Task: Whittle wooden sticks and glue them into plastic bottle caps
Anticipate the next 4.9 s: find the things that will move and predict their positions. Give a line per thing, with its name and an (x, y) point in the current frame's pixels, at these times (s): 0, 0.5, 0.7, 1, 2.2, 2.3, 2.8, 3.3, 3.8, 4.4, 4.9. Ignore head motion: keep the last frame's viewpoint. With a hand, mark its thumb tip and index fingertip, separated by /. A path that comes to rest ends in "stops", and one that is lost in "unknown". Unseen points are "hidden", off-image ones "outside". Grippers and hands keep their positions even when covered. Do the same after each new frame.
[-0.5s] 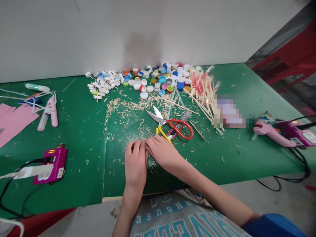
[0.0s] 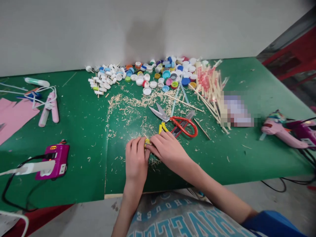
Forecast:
yellow bottle cap: (147, 141) (152, 145) (153, 146) (152, 147) (151, 154) (151, 153) (142, 142) (132, 136) (129, 147) (125, 168) (181, 164)
short wooden peg: hidden hidden hidden hidden hidden hidden hidden (144, 147) (144, 147) (159, 153) (173, 158)
left hand: (148, 147)/(147, 138) (153, 151)/(152, 140) (153, 152)/(154, 142) (153, 154)/(155, 144) (151, 158)/(153, 148) (150, 158)/(152, 148) (140, 152)/(138, 139) (121, 152)/(119, 143) (137, 155)/(119, 142) (110, 149)/(122, 158) (174, 141)/(180, 149)
right hand: (147, 145)/(152, 146) (154, 148)/(157, 152) (154, 150)/(158, 155) (155, 152)/(157, 156) (155, 156)/(155, 161) (154, 155)/(155, 161) (146, 139)/(145, 141) (126, 116)/(143, 117) (151, 126)/(161, 136) (167, 162)/(163, 167) (188, 173)/(180, 167)

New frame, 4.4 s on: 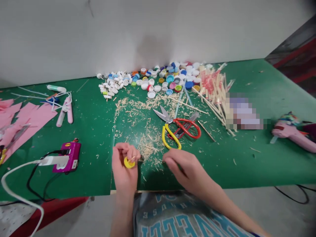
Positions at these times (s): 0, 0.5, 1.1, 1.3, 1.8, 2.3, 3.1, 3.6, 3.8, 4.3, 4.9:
yellow bottle cap: (129, 162) (182, 161) (234, 155) (230, 149) (221, 144) (236, 142) stops
short wooden peg: (162, 153) (176, 158) hidden hidden hidden hidden hidden hidden hidden hidden hidden
pink hot glue gun: (289, 131) (289, 131) (289, 131) (289, 131) (293, 135) (285, 135) outside (280, 173) (273, 170) (267, 166) (268, 165)
left hand: (117, 145)/(127, 154) (176, 139)/(181, 147) (233, 161)/(234, 148) (234, 156)/(233, 142) (229, 150)/(221, 137) (241, 148)/(241, 138) (243, 149)/(242, 144) (241, 149)/(239, 143) stops
right hand: (168, 159)/(165, 164) (189, 170)/(181, 164) (248, 169)/(239, 160) (273, 161)/(271, 150) (315, 147)/outside (302, 140)/(304, 135) outside (301, 183)/(278, 171) (292, 179)/(274, 170) (281, 174)/(265, 162) (278, 170)/(262, 159)

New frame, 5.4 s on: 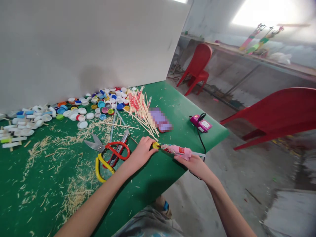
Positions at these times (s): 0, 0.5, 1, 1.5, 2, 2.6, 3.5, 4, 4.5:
pink hot glue gun: (179, 151) (179, 151) (180, 151) (180, 150) (180, 150) (182, 149) (183, 149) (187, 148) (189, 147)
right hand: (175, 156)/(172, 154) (175, 156)/(172, 154) (175, 156)/(172, 153) (175, 156)/(173, 155) (175, 156)/(173, 154) (177, 155)/(177, 159) (177, 156)/(176, 154) (179, 154)/(177, 152) (181, 153)/(180, 151)

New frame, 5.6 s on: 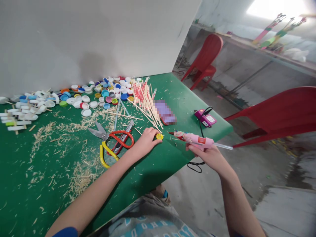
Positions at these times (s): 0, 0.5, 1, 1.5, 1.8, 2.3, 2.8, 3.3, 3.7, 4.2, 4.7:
yellow bottle cap: (159, 136) (160, 136) (160, 136) (159, 136) (159, 136) (159, 136) (160, 136) (160, 137) (160, 137) (162, 143) (124, 146)
pink hot glue gun: (197, 140) (202, 138) (212, 134) (226, 132) (239, 131) (210, 125) (202, 119) (199, 113) (187, 112) stops
left hand: (162, 140)/(160, 137) (162, 140)/(159, 137) (162, 140)/(160, 138) (162, 140)/(160, 137) (162, 140)/(159, 137) (162, 140)/(160, 137) (162, 140)/(160, 137) (163, 140)/(161, 137) (163, 140)/(161, 136) (163, 146)/(162, 144) (126, 149)/(125, 143)
right hand: (188, 145)/(185, 143) (191, 143)/(189, 141) (200, 140)/(198, 138) (210, 136)/(210, 141) (220, 134)/(219, 139) (202, 130)/(203, 136) (193, 123)/(199, 130) (191, 116)/(195, 122) (186, 114)/(192, 112) (205, 129)/(206, 131) (210, 134)/(203, 133)

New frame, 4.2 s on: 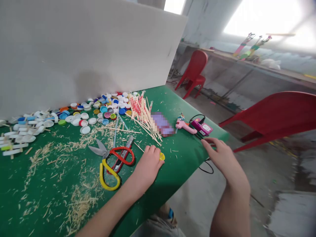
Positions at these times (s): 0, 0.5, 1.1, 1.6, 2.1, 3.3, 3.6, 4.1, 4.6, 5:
yellow bottle cap: (162, 157) (124, 164) (48, 154) outside (3, 150) hidden hidden hidden hidden hidden
scissors with red and yellow handles: (107, 155) (107, 155) (107, 155) (107, 155) (107, 155) (107, 155) (106, 154) (94, 149) (94, 152) (92, 155)
long wooden stick: (125, 130) (125, 130) (125, 130) (125, 130) (125, 130) hidden hidden hidden hidden (101, 130)
left hand: (163, 161)/(162, 158) (126, 167)/(125, 161) (52, 156)/(50, 152) outside (10, 150)/(4, 150) (116, 189)/(109, 172) (115, 183)/(115, 177) (98, 178)/(99, 175) (95, 182)/(99, 173) (85, 185)/(88, 171)
right hand: (202, 140)/(203, 141) (206, 146)/(200, 145) (177, 153)/(174, 152) (172, 155)/(169, 154) (169, 153)/(168, 153) (175, 170)/(169, 167) (184, 168)/(176, 165) (133, 138)/(135, 133) unknown

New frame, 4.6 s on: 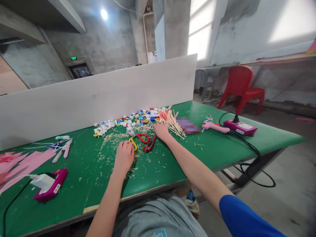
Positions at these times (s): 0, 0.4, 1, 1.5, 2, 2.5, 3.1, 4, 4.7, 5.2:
red and black utility knife: (151, 143) (151, 143) (151, 143) (146, 145) (151, 128) (134, 144) (132, 146) (133, 151) stops
long wooden stick: hidden (139, 118) (127, 133) (127, 137) (117, 136) (116, 139) (113, 140) (113, 140) (115, 143) (115, 142)
left hand: (133, 146)/(135, 146) (130, 138)/(131, 137) (127, 131)/(129, 134) (127, 133)/(127, 137) (116, 130)/(117, 135) (114, 133)/(115, 138) (112, 135)/(114, 140) stops

